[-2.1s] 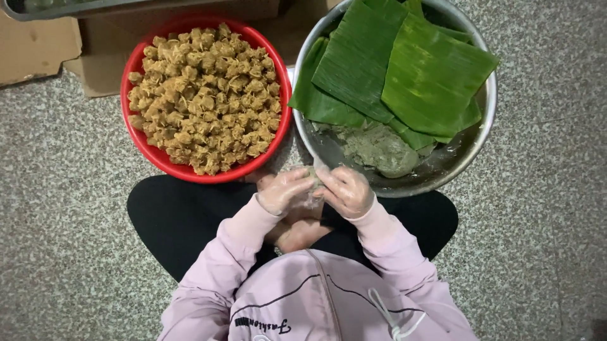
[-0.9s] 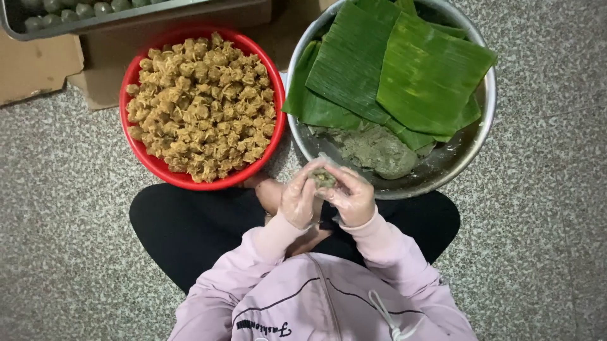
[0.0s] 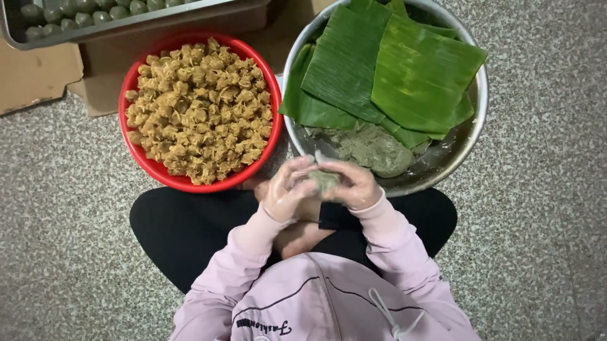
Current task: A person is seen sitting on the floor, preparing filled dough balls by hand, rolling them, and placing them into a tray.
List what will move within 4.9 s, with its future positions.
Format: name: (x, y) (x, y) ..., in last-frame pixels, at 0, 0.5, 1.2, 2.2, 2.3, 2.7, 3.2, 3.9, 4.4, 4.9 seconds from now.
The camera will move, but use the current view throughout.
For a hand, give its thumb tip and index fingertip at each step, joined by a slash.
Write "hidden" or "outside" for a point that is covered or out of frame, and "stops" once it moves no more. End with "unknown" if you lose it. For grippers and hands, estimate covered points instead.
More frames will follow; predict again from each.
green filled dough ball: (324, 181) (318, 171) (315, 165) (319, 172) (318, 173) (319, 172) (314, 182) (312, 170) (321, 167) (323, 171)
left hand: (320, 187)/(312, 159) (318, 174)/(314, 158) (318, 175)/(316, 157) (325, 184)/(319, 162) (320, 182)/(318, 163) (314, 181)/(316, 165) (322, 193)/(321, 176) (306, 154)/(316, 136) (318, 171)/(319, 156) (326, 183)/(321, 161)
right hand: (319, 186)/(320, 171) (344, 170)/(348, 161) (327, 171)/(325, 157) (324, 173)/(325, 160) (308, 185)/(317, 156) (323, 185)/(328, 162) (324, 183)/(324, 178) (318, 176)/(326, 143) (315, 189)/(327, 153) (337, 172)/(331, 153)

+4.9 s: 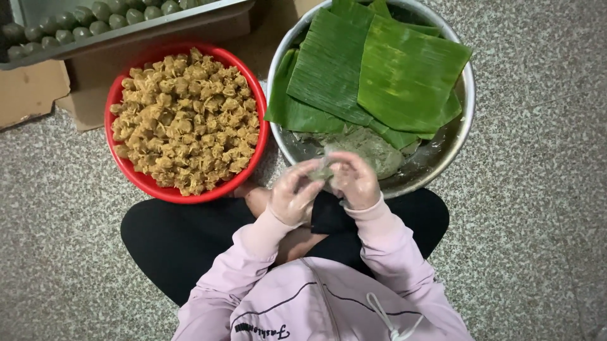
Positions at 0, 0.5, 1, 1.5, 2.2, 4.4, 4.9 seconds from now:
green filled dough ball: (322, 173) (322, 176) (320, 173) (323, 167) (328, 159) hidden hidden
left hand: (325, 186)/(319, 163) (324, 183)/(323, 168) (324, 162)/(330, 151) (303, 141)/(333, 131) (311, 150)/(332, 143) unknown
right hand: (336, 174)/(330, 155) (331, 177)/(332, 168) (331, 157)/(338, 137) (306, 167)/(306, 142) (379, 138)/(374, 124) (356, 132)/(355, 121) (356, 152)/(329, 138)

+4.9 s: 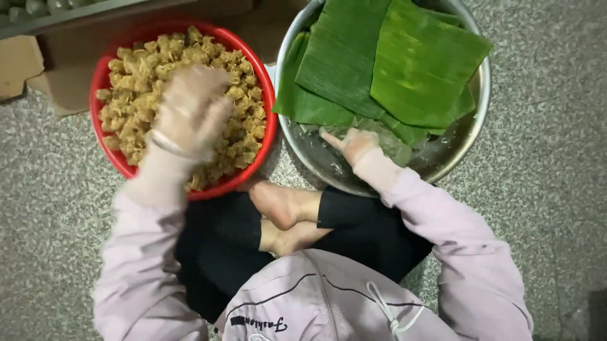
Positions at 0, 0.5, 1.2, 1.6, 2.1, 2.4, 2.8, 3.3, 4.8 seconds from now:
green filled dough ball: hidden hidden (343, 161) hidden hidden hidden (305, 194) (241, 188) (274, 185)
left hand: (222, 97)/(227, 76) (289, 168)/(295, 155) (344, 137)/(354, 141) (317, 186)/(337, 142) (319, 138)/(341, 127) (310, 171)/(332, 175) (291, 192)/(310, 184) (233, 186)/(239, 165) (280, 189)/(275, 167)
right hand: (350, 148)/(321, 134) (336, 147)/(334, 145) (348, 175)/(357, 132) (320, 144)/(343, 108) (334, 159)/(342, 117) (312, 189)/(329, 137) (303, 201)/(302, 174) (236, 196)/(229, 154) (275, 196)/(278, 167)

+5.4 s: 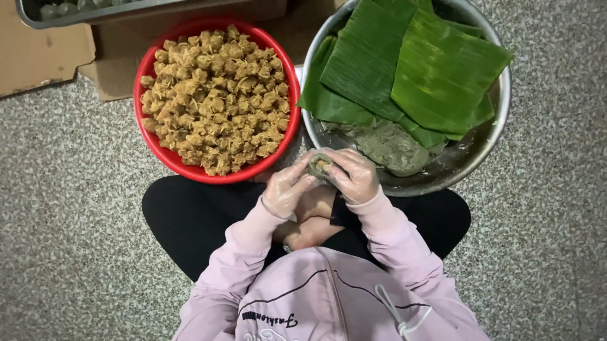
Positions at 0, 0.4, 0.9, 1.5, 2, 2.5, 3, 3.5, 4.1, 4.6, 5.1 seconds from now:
green filled dough ball: (321, 166) (327, 174) (336, 173) (338, 177) (333, 177) (330, 180) (330, 171) (342, 168) (335, 171) (336, 176) (331, 168)
yellow filling piece: (322, 165) (329, 175) (337, 174) hidden hidden hidden hidden hidden hidden hidden hidden
left hand: (319, 181)/(318, 154) (323, 173)/(337, 166) (331, 170)/(339, 161) (330, 183)/(335, 160) (335, 184)/(337, 166) (342, 187)/(338, 170) (325, 163)/(327, 156) (343, 181)/(344, 161) (340, 181)/(341, 161) (335, 162)/(342, 160) (327, 146)/(344, 159)
right hand: (325, 169)/(322, 154) (319, 199)/(328, 160) (326, 188)/(334, 158) (329, 186)/(335, 163) (336, 181)/(334, 169) (333, 177)/(338, 168) (335, 184)/(346, 151) (347, 171)/(345, 160) (339, 179)/(341, 167) (349, 174)/(347, 169) (354, 153)/(352, 137)

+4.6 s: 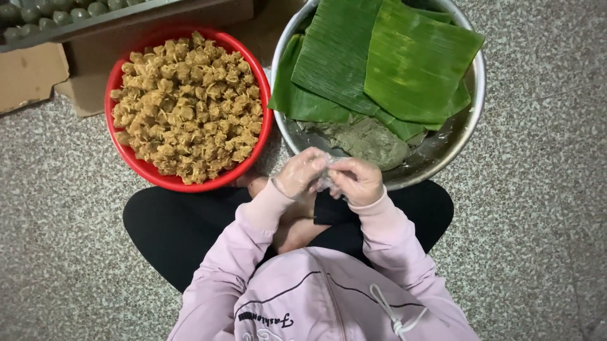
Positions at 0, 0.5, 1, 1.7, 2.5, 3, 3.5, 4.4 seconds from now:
green filled dough ball: (322, 174) (318, 167) hidden hidden (324, 152) (324, 156) (329, 161) (327, 167)
left hand: (321, 161)/(328, 158) (312, 145)/(331, 157) (335, 156)/(348, 141) (310, 150)/(350, 143) (314, 151)/(322, 134) (321, 158)/(324, 140) (330, 168)/(327, 151) (327, 165)/(322, 153)
right hand: (335, 172)/(334, 166) (337, 150)/(335, 134) (322, 150)/(343, 105) (300, 147)/(315, 114) (348, 158)/(341, 142) (316, 173)/(325, 141) (326, 165)/(329, 152) (324, 171)/(331, 159)

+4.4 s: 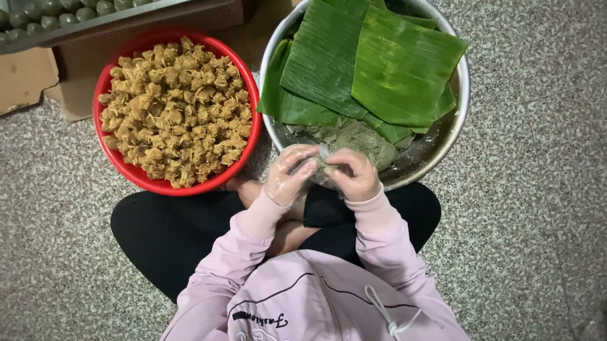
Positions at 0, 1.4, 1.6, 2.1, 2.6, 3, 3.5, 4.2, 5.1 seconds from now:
green filled dough ball: (320, 168) hidden hidden (310, 151) (307, 158) (317, 158) (319, 159) (309, 168) hidden
left hand: (319, 166)/(315, 154) (305, 137)/(304, 137) (282, 152)/(315, 120) (290, 134)/(318, 131) (293, 141)/(319, 136) (312, 161)/(319, 149) (320, 171)/(315, 146) (301, 160)/(316, 153) (286, 144)/(285, 121)
right hand: (316, 172)/(324, 160) (284, 183)/(289, 142) (321, 162)/(307, 119) (355, 136)/(354, 117) (313, 175)/(316, 142) (306, 174)/(318, 143) (319, 171)/(329, 144) (312, 176)/(314, 166) (359, 155)/(362, 147)

